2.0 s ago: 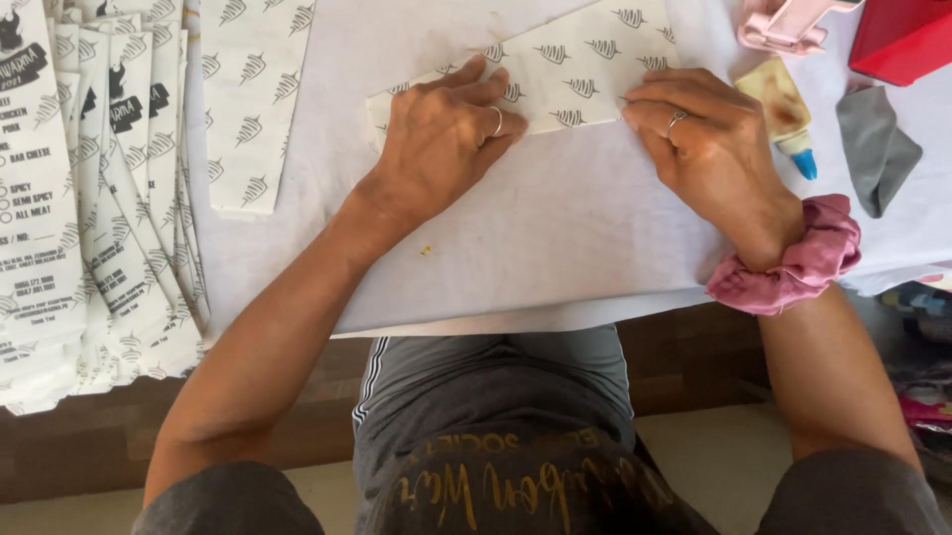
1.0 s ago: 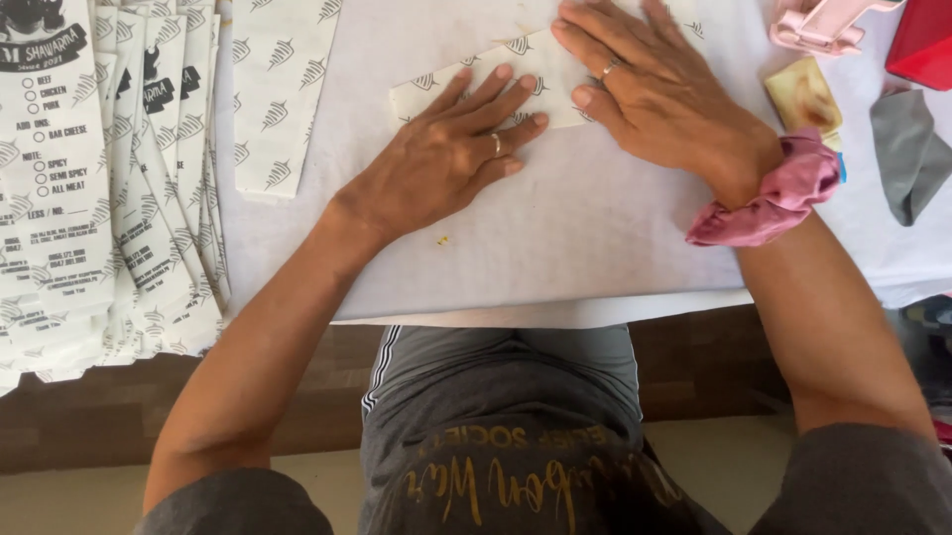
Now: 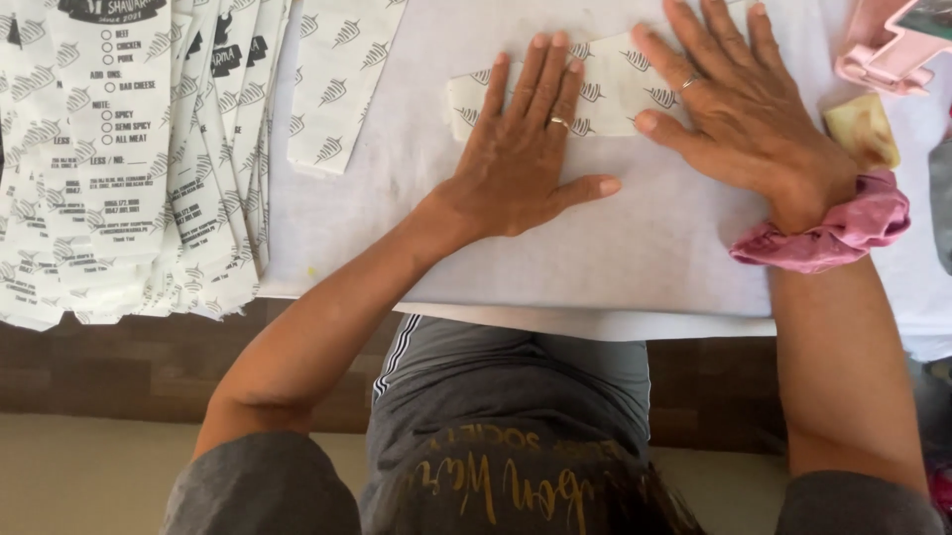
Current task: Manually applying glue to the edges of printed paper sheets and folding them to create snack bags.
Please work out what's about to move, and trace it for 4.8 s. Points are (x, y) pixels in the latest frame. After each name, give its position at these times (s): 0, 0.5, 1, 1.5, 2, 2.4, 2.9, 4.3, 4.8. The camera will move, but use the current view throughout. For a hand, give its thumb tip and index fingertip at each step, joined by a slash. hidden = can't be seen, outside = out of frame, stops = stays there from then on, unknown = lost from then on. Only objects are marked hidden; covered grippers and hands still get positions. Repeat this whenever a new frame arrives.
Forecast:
printed paper snack bag: (607, 86) (610, 87) (605, 299) (119, 112) stops
printed paper snack bag: (342, 67) (342, 67) (342, 67) (342, 67) (365, 53) (490, 85) (636, 86) hidden hidden
glue bottle with blue tip: (863, 134) (863, 134) (863, 134) (863, 134) (863, 134) (863, 134) (868, 145) (891, 90) (609, 88)
left hand: (621, 185)/(581, 62) (633, 203)/(572, 59) (576, 305)/(576, 316) (68, 91)/outside (407, 24)/(363, 31) (490, 125)/(474, 100) (616, 85)/(631, 71) unknown
right hand: (645, 116)/(648, 26) (719, 47)/outside (794, 15)/outside (763, 22)/outside (754, 37)/(737, 7) (772, 56)/(778, 20) (856, 157)/(883, 135) (853, 80)/(917, 87) (601, 101)/(645, 87)

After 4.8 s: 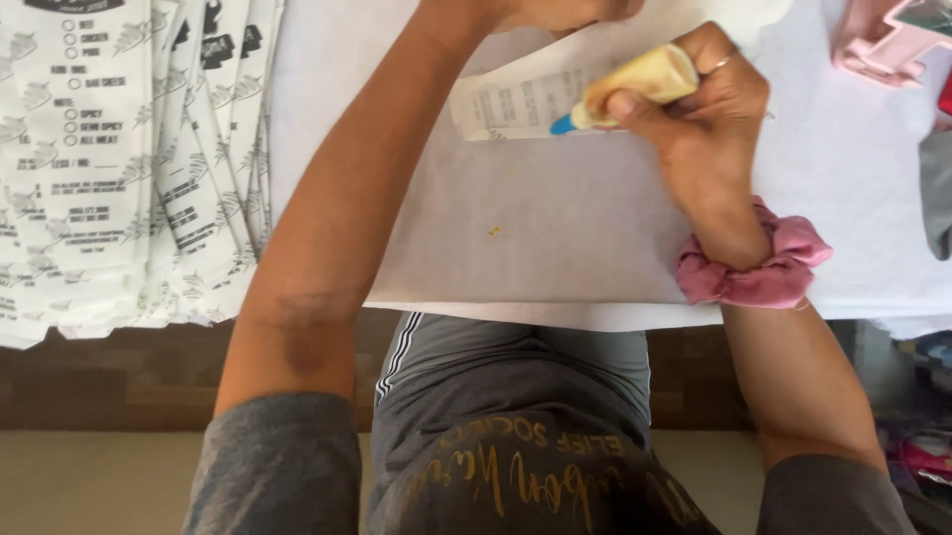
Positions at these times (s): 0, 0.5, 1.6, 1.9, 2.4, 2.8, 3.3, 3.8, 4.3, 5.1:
printed paper snack bag: hidden (585, 85) (614, 83) (608, 82) (608, 220) (370, 174) (105, 123) hidden hidden hidden
glue bottle with blue tip: (637, 86) (649, 52) (859, 162) stops
stack of printed paper bags: (126, 163) (126, 163) (126, 163) (126, 163) (126, 163) (126, 163) (111, 155) (138, 152) (165, 149) (206, 136)
right hand: (605, 95)/(650, 81) (647, 65)/(691, 24) (720, 184)/(763, 75) (728, 189)/(766, 84) (779, 175)/(801, 108) (789, 167)/(797, 101) (783, 169)/(781, 113) (773, 169)/(770, 118) (774, 162)/(769, 115) (776, 172)/(770, 126)

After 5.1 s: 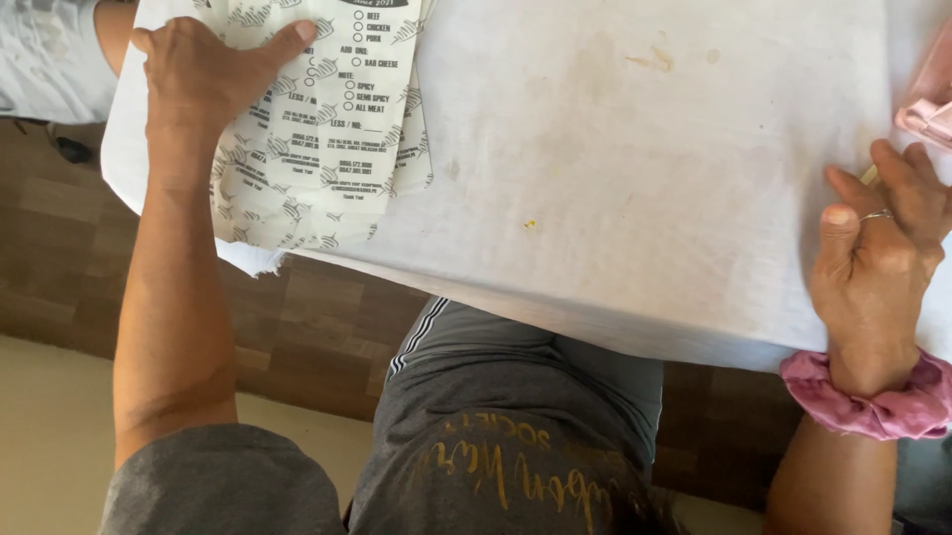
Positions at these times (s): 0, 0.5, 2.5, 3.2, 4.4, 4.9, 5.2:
stack of printed paper bags: (312, 107) (332, 106) (264, 113) (254, 82) (318, 98) stops
printed paper snack bag: hidden hidden hidden hidden (671, 140) (706, 157) (707, 165)
printed paper snack bag: hidden hidden hidden hidden (531, 95) (534, 134) (534, 134)
left hand: (322, 32)/(228, 64) (322, 25)/(202, 23) (265, 56)/(215, 28) (287, 60)/outside (606, 161)/(599, 115) (651, 303)/(656, 275) (647, 303)/(651, 289)
right hand: (844, 214)/(838, 175) (724, 161)/(721, 118) (364, 144)/(389, 47) (716, 212)/(724, 145) (620, 299)/(645, 233) (660, 298)/(666, 272) (666, 299)/(671, 290)

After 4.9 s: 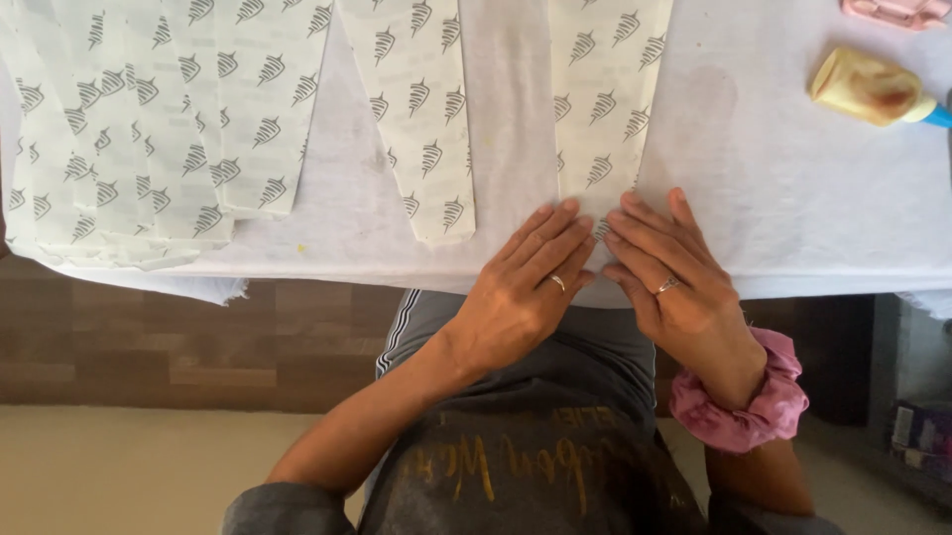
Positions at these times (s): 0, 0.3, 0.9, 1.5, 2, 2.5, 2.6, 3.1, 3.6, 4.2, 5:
printed paper snack bag: (607, 92) (605, 104) (602, 110) (593, 94) (718, 43) (748, 95) stops
printed paper snack bag: (416, 97) (416, 97) (416, 97) (416, 97) (582, 40) (633, 92) (633, 93) (625, 99) stops
left hand: (596, 272)/(595, 240) (590, 275)/(590, 259) (569, 237)/(588, 239) (536, 238)/(551, 228) (571, 225)/(588, 173) (596, 270)/(597, 247) (604, 268)/(601, 245) (606, 262)/(605, 259) (613, 243)/(613, 240) (605, 250)/(597, 256) (586, 241)/(618, 207)
right hand: (605, 265)/(605, 236) (610, 266)/(614, 256) (606, 239)/(615, 235) (636, 242)/(619, 229) (684, 244)/(675, 207) (610, 277)/(619, 245) (611, 280)/(624, 253) (635, 261)/(640, 263) (628, 243)/(641, 239) (627, 248)/(642, 257) (703, 234)/(698, 210)

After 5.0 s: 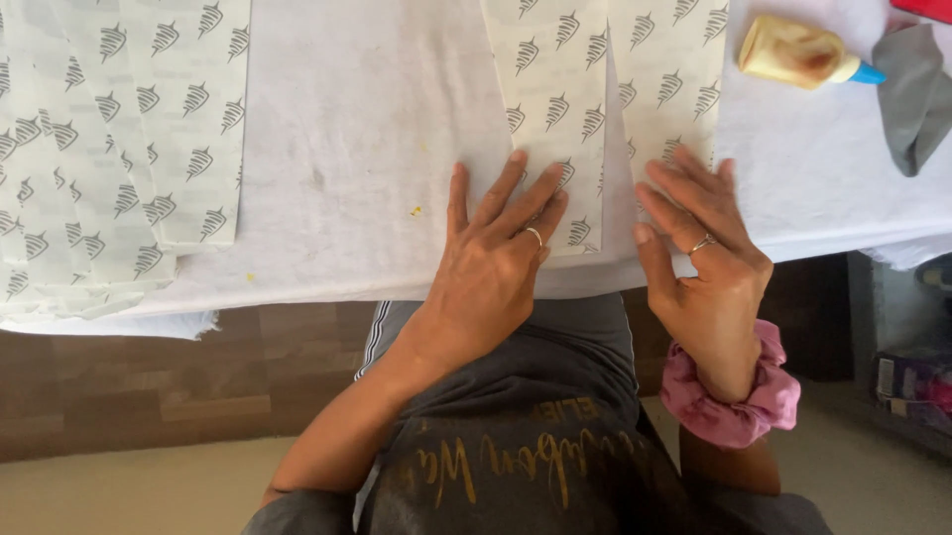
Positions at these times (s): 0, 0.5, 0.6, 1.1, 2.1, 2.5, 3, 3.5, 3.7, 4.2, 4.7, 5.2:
printed paper snack bag: (669, 82) (689, 77) (686, 71) (663, 76) stops
printed paper snack bag: (553, 97) (590, 84) (584, 82) (563, 95) stops
printed paper snack bag: hidden hidden hidden (302, 98) (510, 73) (500, 77) (499, 80) (498, 80) (498, 78) (507, 87) (508, 98) (508, 98)
printed paper snack bag: hidden hidden hidden (210, 102) (405, 96) (405, 96) (405, 96) (405, 96) (405, 96) (405, 96) (425, 105) (423, 116)
left hand: (535, 237)/(561, 199) (574, 231)/(601, 195) (561, 228)/(586, 192) (265, 161)/(259, 86) (510, 230)/(508, 208) (511, 268)/(511, 253) (515, 265)/(516, 263) (516, 254)/(509, 254) (517, 246)/(510, 251) (448, 257)/(473, 231) (461, 230)/(445, 196) (457, 266)/(448, 244)
right hand: (644, 218)/(634, 195) (664, 222)/(665, 189) (664, 223)/(673, 185) (651, 220)/(669, 178) (529, 269)/(527, 237) (523, 266)/(524, 254) (535, 262)/(537, 261) (533, 249)/(540, 261) (532, 246)/(541, 256) (542, 247)/(535, 245) (560, 244)/(526, 233) (586, 228)/(572, 211)

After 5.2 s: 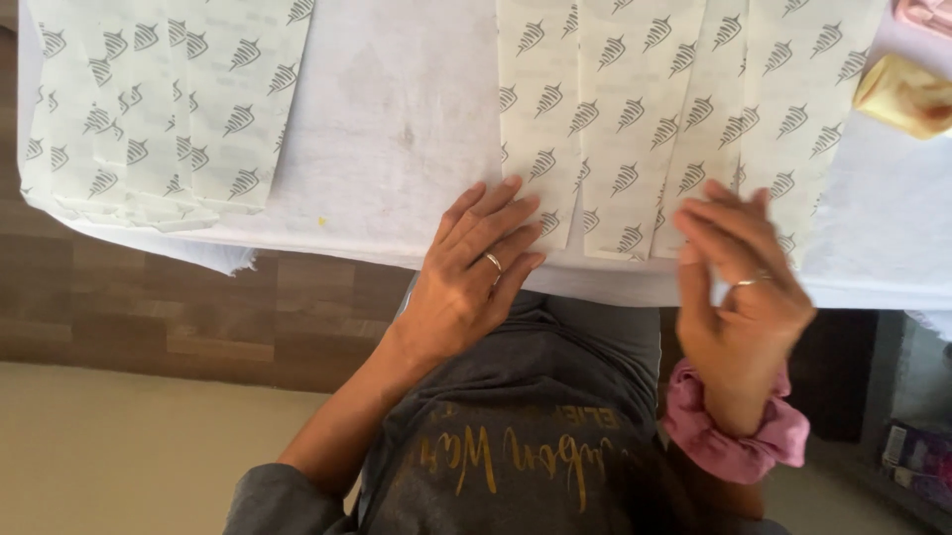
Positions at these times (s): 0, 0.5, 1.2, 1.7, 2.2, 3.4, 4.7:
left hand: (542, 253)/(539, 230) (537, 263)/(537, 237) (513, 232)/(531, 226) (507, 235)/(523, 222) (533, 242)/(528, 232) (513, 238)/(518, 218) (462, 170)/(358, 85)
right hand: (682, 239)/(677, 220) (543, 259)/(549, 248) (551, 236)/(548, 241) (550, 233)/(548, 241) (555, 235)/(547, 238) (552, 235)/(553, 240) (589, 242)/(533, 233)

